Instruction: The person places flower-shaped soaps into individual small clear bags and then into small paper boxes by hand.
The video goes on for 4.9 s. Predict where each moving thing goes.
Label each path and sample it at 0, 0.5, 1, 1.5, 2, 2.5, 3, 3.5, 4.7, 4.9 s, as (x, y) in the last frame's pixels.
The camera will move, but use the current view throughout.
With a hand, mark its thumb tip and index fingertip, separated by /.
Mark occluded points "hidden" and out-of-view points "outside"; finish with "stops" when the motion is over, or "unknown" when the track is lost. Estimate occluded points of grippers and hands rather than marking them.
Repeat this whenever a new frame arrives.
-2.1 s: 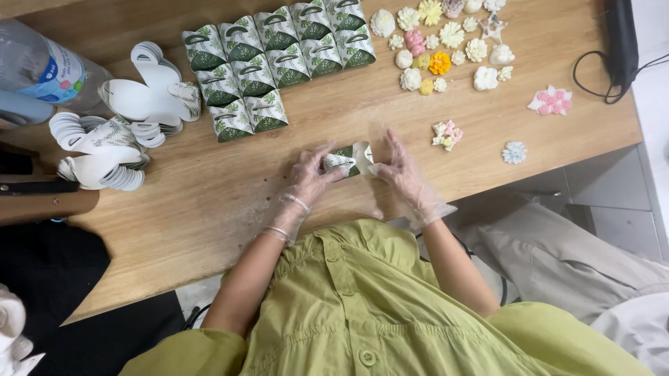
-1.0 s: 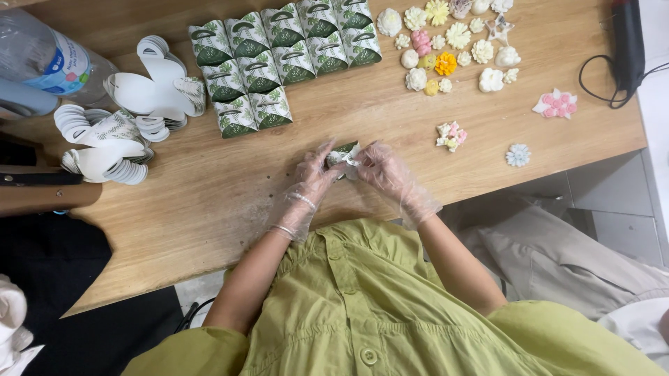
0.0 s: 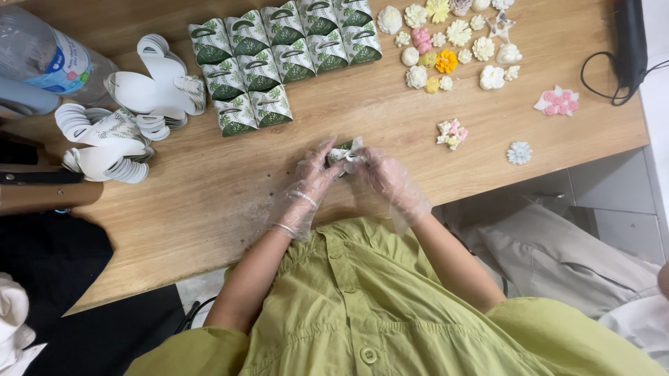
green and white folding paper box: (343, 158) (355, 156) (354, 154) (355, 156) (347, 157) (344, 163) (341, 160) (211, 187) (134, 232) (134, 232)
pale flower soap in a clear bag: hidden hidden hidden hidden (345, 155) (348, 157) (345, 152) (339, 171) (323, 185) (321, 187)
left hand: (347, 166)/(334, 137) (353, 177)/(345, 143) (341, 167)/(343, 144) (340, 162)/(343, 154) (309, 161)/(317, 151) (307, 171)/(314, 157) (301, 173)/(306, 169) (156, 215)/(166, 210) (169, 111)/(166, 106) (168, 95)/(161, 96)
right hand: (352, 164)/(356, 152) (382, 154)/(399, 134) (360, 171)/(359, 154) (346, 166)/(349, 168) (363, 177)/(356, 168) (346, 165)/(365, 150) (337, 167)/(360, 149) (341, 179)/(348, 164) (314, 202)/(338, 180) (309, 205)/(336, 178)

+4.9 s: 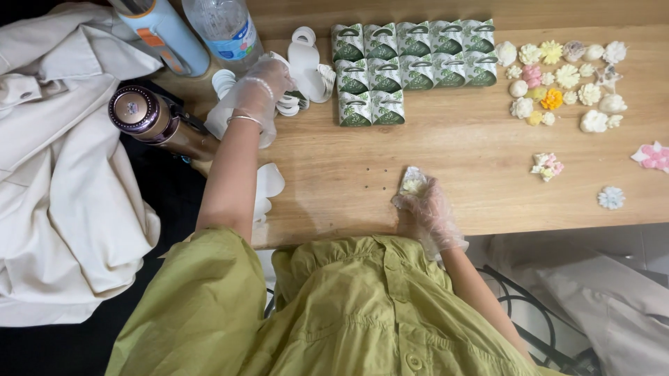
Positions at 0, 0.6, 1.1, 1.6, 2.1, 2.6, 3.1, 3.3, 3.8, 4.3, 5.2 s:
pale flower soap in a clear bag: (413, 185) (418, 185) (484, 166) (421, 162) (415, 162) (424, 168) hidden hidden hidden hidden hidden
green and white folding paper box: (302, 71) (312, 41) (413, 150) (415, 169) (415, 166) (425, 166) (422, 167) (422, 167) (420, 166) (417, 164) (422, 167)
left hand: (296, 81)/(288, 81) (291, 67)/(284, 67) (402, 178)/(411, 171) (396, 199)/(409, 185) (398, 191)/(410, 180) (409, 187)/(411, 181) (415, 182)/(411, 173) (422, 178)/(418, 169) (421, 177)/(417, 169) (395, 182)/(398, 131) (414, 179)/(422, 150)
right hand: (397, 200)/(422, 181) (412, 199)/(421, 182) (481, 170)/(477, 155) (428, 163)/(425, 159) (418, 165)/(427, 149) (432, 137)/(435, 102) (429, 164)/(427, 156) (431, 167)/(428, 159) (433, 170)/(428, 162) (430, 171)/(429, 162) (427, 170)/(428, 163)

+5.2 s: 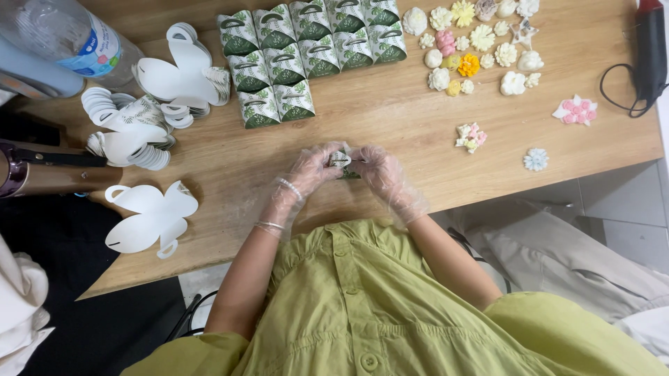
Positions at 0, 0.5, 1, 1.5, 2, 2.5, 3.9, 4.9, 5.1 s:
green and white folding paper box: (346, 162) (351, 163) (359, 162) (363, 163) (366, 163) (361, 164) (359, 160) (351, 162) (347, 163)
left hand: (342, 174)/(345, 142) (355, 170)/(357, 143) (362, 174)/(360, 148) (361, 173)/(359, 156) (361, 173)/(356, 149) (357, 178)/(355, 145) (354, 173)/(356, 162) (346, 175)/(343, 170) (343, 172)/(343, 172)
right hand: (352, 165)/(351, 157) (360, 166)/(360, 156) (368, 172)/(367, 162) (371, 162)/(369, 167) (400, 171)/(407, 164) (373, 177)/(374, 147) (378, 172)/(365, 143) (364, 170)/(359, 160) (348, 169)/(353, 161)

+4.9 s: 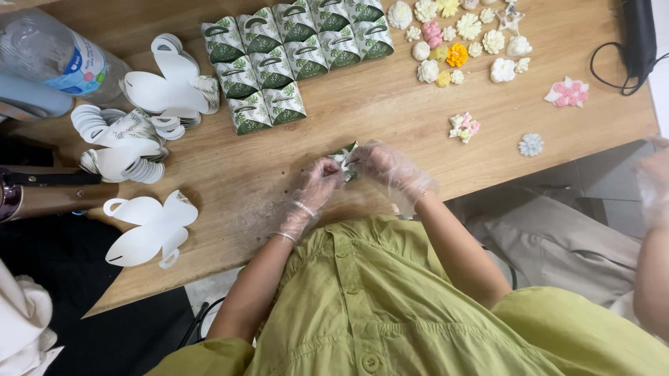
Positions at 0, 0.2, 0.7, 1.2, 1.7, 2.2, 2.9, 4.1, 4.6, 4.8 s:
green and white folding paper box: (345, 162) (341, 163) (342, 163) (347, 157) (353, 160) (353, 151) (337, 95) (348, 95) stops
left hand: (341, 175)/(338, 170) (338, 172)/(338, 172) (340, 164)/(339, 171) (341, 164)/(335, 162) (361, 184)/(336, 141) (355, 183)/(319, 144) (307, 222)/(290, 203) (209, 105)/(199, 100) (209, 95)/(202, 88) (207, 94)/(195, 89)
right hand: (358, 169)/(352, 160) (343, 169)/(347, 160) (351, 163)/(340, 159) (358, 164)/(350, 156) (363, 162)/(363, 152) (362, 150)/(363, 142) (342, 90)/(339, 80) unknown

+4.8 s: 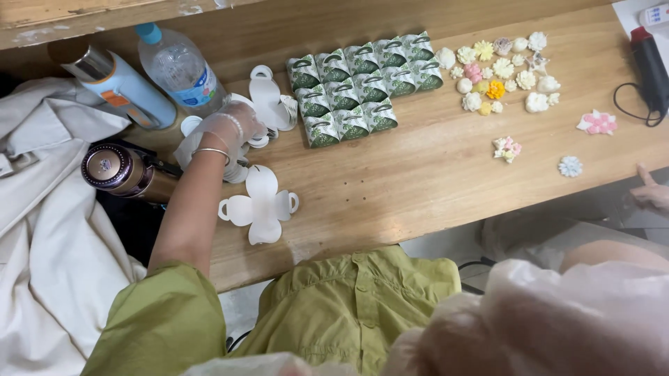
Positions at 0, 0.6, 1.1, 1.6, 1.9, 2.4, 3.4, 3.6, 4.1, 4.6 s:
green and white folding paper box: (266, 108) (259, 122) (245, 114) (337, 145) (404, 182) (414, 171) (442, 164) (441, 165) (415, 174) (423, 169)
left hand: (261, 127)/(250, 124) (250, 121)/(245, 118) (235, 106)/(220, 101) (354, 156)/(369, 151) (424, 210)/(438, 206) (431, 202)/(435, 203) (468, 174)/(472, 165) (487, 170)/(501, 163) (440, 203)/(454, 204) (474, 195)/(484, 189)

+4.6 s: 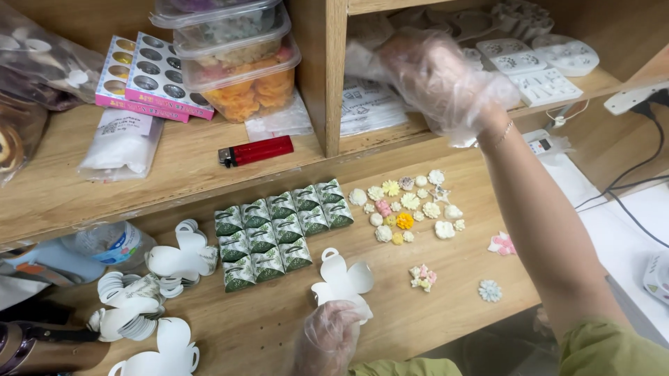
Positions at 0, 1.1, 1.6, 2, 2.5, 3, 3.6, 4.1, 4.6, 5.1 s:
green and white folding paper box: (342, 288) (346, 269) stops
small clear bag with printed label: (366, 61) (382, 241) (380, 284) (380, 287) (392, 278) (420, 260) (420, 236) (418, 251) (410, 262) (424, 264)
left hand: (358, 322)/(359, 318) (386, 259)/(389, 244) (369, 271)/(382, 264) (368, 278)/(377, 270) (379, 268)/(352, 228) (395, 247)/(389, 247) (430, 249)/(430, 253) (438, 279)/(425, 267) (423, 267)/(405, 252) (427, 268)/(417, 250)
right hand: (397, 65)/(390, 62) (399, 258)/(408, 230) (405, 267)/(399, 272) (403, 267)/(400, 275) (411, 269)/(409, 263) (458, 242)/(458, 233) (445, 244)/(424, 238) (431, 259)/(413, 243) (429, 269)/(416, 244) (433, 267)/(412, 254)

